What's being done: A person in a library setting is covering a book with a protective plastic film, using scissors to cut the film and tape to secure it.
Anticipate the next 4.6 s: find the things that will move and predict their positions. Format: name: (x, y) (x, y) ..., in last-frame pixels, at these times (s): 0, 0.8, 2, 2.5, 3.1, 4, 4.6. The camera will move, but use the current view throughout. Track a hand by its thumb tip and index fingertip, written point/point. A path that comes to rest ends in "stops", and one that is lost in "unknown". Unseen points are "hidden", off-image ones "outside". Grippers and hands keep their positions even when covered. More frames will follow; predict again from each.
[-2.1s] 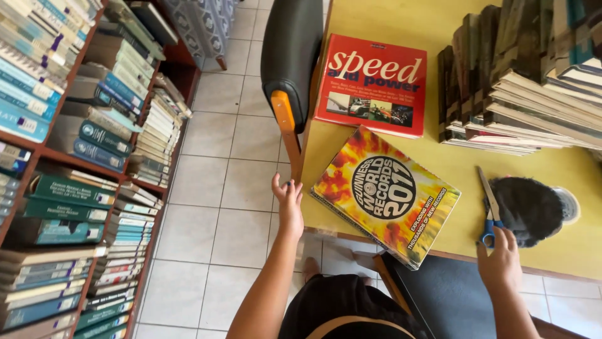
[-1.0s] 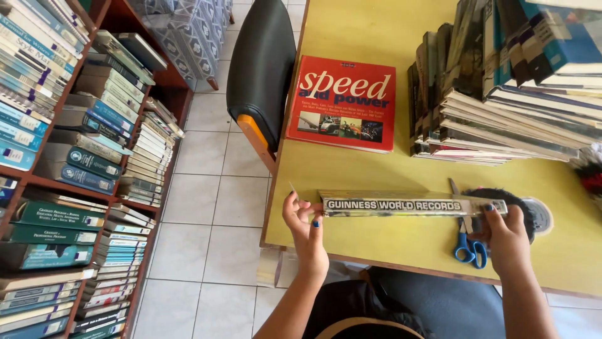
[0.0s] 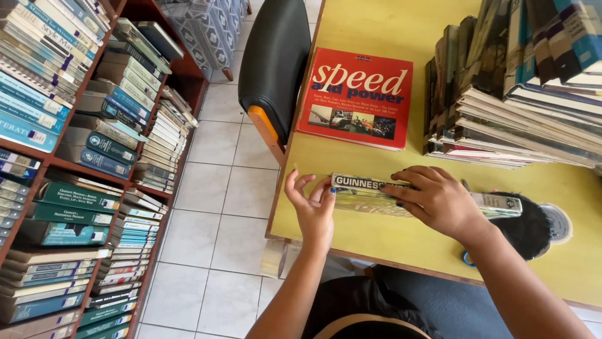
Guinness World Records 2011 book: (423, 200) (424, 201) (401, 216) (408, 206) (398, 209) (402, 228) (412, 169)
piece of clear tape: (295, 169) (302, 162) hidden hidden (316, 179) hidden hidden
left hand: (334, 192)/(296, 173) (335, 187)/(300, 167) (326, 160)/(314, 157) (327, 176)/(316, 159) (321, 192)/(317, 177) (315, 162)/(309, 157) (315, 118)/(315, 116)
right hand: (400, 200)/(387, 189) (400, 196)/(387, 184) (355, 217)/(353, 195) (363, 236)/(362, 213) (468, 259)/(457, 261) (506, 237)/(491, 225) (478, 183)/(500, 156)

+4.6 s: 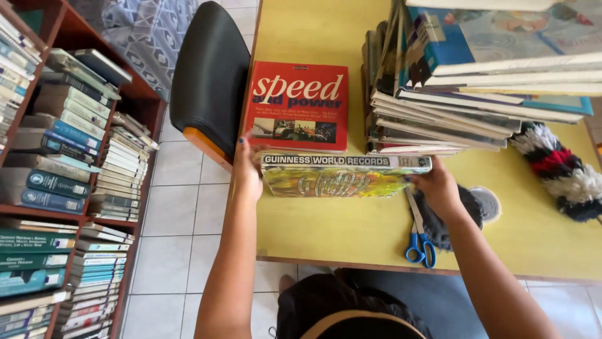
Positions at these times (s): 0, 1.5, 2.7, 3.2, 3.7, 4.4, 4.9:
piece of clear tape: hidden (249, 168) (266, 169) (267, 165) (266, 162) stops
left hand: (243, 135)/(248, 132) (243, 174)/(238, 172) (267, 177)/(264, 172) (271, 171)/(273, 174) (269, 166)/(257, 163) (269, 165)/(266, 153) (267, 165)/(263, 153)
right hand: (409, 178)/(425, 150) (271, 176)/(251, 137) (271, 164)/(268, 161) (269, 163)/(269, 160) (270, 162)/(271, 160) (266, 161)/(267, 159) (266, 162)/(265, 159)

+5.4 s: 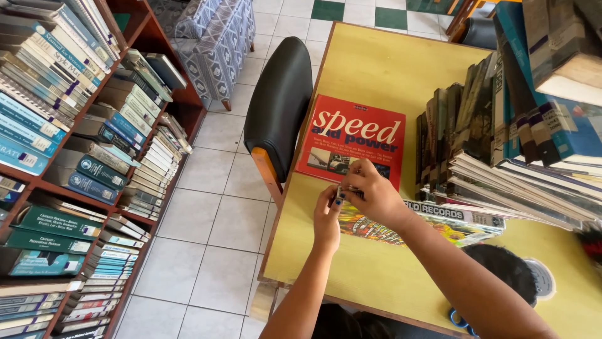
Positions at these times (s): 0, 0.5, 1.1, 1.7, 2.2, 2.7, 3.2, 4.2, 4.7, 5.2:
Guinness World Records 2011 book: (417, 218) (416, 221) (409, 223) (377, 267) (359, 240) (359, 240) (359, 240) (372, 236) stops
blue-handled scissors: (459, 317) (459, 317) (459, 317) (459, 317) (459, 317) (459, 317) (459, 317) (459, 317) (499, 284) (464, 302)
left hand: (343, 197)/(340, 187) (342, 199)/(339, 189) (337, 205)/(342, 190) (309, 278)/(316, 264) (284, 268)/(287, 251) (288, 270)/(288, 265) (293, 267)/(292, 263) (307, 270)/(305, 267) (287, 283)/(286, 279) (287, 312)/(282, 301)
right hand: (347, 195)/(347, 184) (342, 189)/(347, 177) (403, 205)/(401, 192) (444, 317)/(439, 301) (407, 304)/(406, 283) (420, 309)/(419, 296) (418, 309)/(418, 298) (433, 305)/(435, 291) (461, 307)/(461, 297) (470, 323)/(483, 322)

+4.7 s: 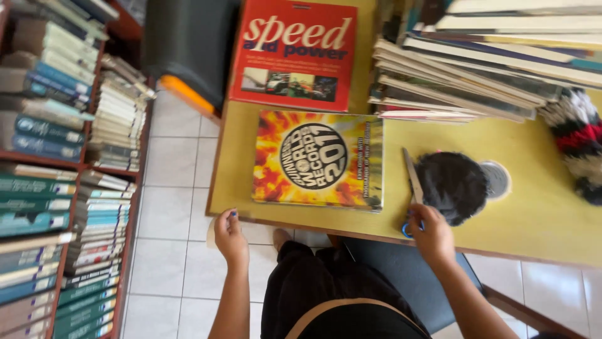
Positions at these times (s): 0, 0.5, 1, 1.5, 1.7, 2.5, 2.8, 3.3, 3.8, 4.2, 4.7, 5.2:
blue-handled scissors: (416, 196) (422, 202) (437, 217) (416, 219) (413, 223) (369, 235) (335, 261) (301, 258) (282, 267) (282, 268) (332, 258) (440, 210)
piece of clear tape: hidden hidden hidden hidden hidden hidden hidden hidden hidden (232, 268) (248, 281) (324, 230)
left hand: (234, 216)/(234, 213) (243, 241)/(241, 232) (247, 236)/(239, 220) (243, 233)/(244, 222) (239, 237)/(244, 227) (231, 253)/(233, 237) (233, 263)/(237, 251) (235, 272)/(227, 252) (233, 275)/(222, 255) (232, 274)/(221, 257) (245, 284)/(243, 270) (328, 236)/(326, 224)
right hand: (409, 219)/(410, 209) (418, 233)/(433, 230) (435, 245)/(433, 240) (417, 250)/(414, 243) (414, 254)/(408, 249) (386, 261)/(376, 259) (352, 279)/(345, 270) (319, 265)/(317, 259) (302, 272)/(302, 270) (299, 271)/(298, 269) (364, 264)/(350, 259) (445, 237)/(457, 221)

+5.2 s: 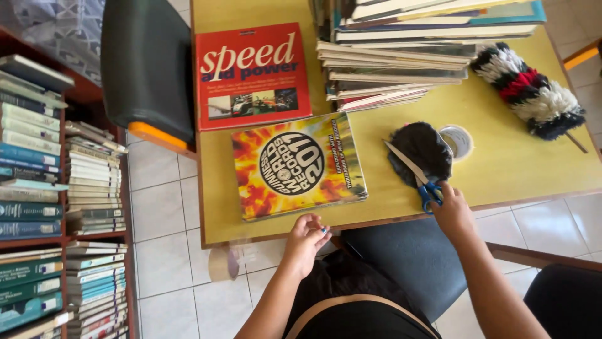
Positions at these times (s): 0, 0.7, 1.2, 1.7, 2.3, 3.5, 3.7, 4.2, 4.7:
Guinness World Records 2011 book: (298, 166) (298, 166) (298, 166) (298, 166) (298, 166) (298, 166) (298, 166) (302, 169) (327, 193)
blue-handled scissors: (420, 179) (466, 145) stops
piece of clear tape: (318, 226) (364, 221) (364, 198) (363, 197) (363, 198) (364, 196) (364, 197) (367, 203) (409, 197)
left hand: (324, 230)/(318, 219) (364, 219)/(363, 206) (361, 193)/(364, 185) (362, 191)/(362, 184) (356, 198)/(364, 194) (347, 201)/(362, 193) (328, 192)/(332, 184) (260, 204)/(251, 203) (259, 220)/(254, 224)
right hand: (431, 202)/(438, 185) (368, 226)/(367, 222) (365, 204)/(370, 202) (364, 202)/(369, 204) (365, 207)/(367, 204) (364, 203)/(367, 197) (364, 203)/(367, 196) (372, 209)/(368, 201) (410, 199)/(406, 193)

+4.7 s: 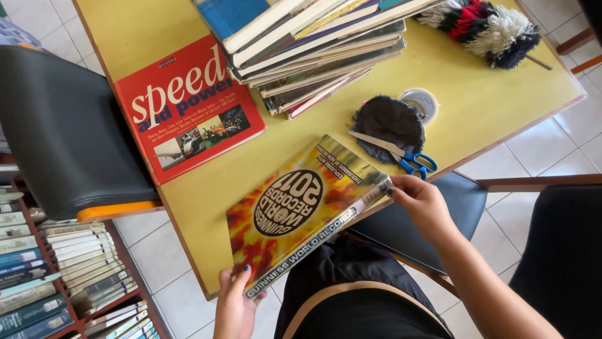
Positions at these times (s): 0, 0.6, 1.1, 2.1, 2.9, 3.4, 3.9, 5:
Guinness World Records 2011 book: (306, 212) (279, 211) (274, 203) (255, 187) (256, 188) (255, 191) (256, 188) (254, 184)
piece of clear tape: (388, 187) (353, 136) (335, 124) (316, 105) (314, 109) (315, 106) (313, 111) (316, 117)
left hand: (246, 267)/(243, 272) (210, 264)/(240, 267) (327, 183)/(292, 138) (292, 157)/(282, 134) (291, 158)/(280, 130) (292, 153)/(298, 109) (308, 122)/(291, 104) (302, 119)/(293, 110)
right hand: (390, 190)/(384, 183) (356, 141)/(351, 132) (343, 127)/(337, 113) (326, 106)/(324, 100) (315, 112)/(318, 104) (319, 104)/(322, 108) (314, 113)/(314, 106) (315, 123)/(318, 114)

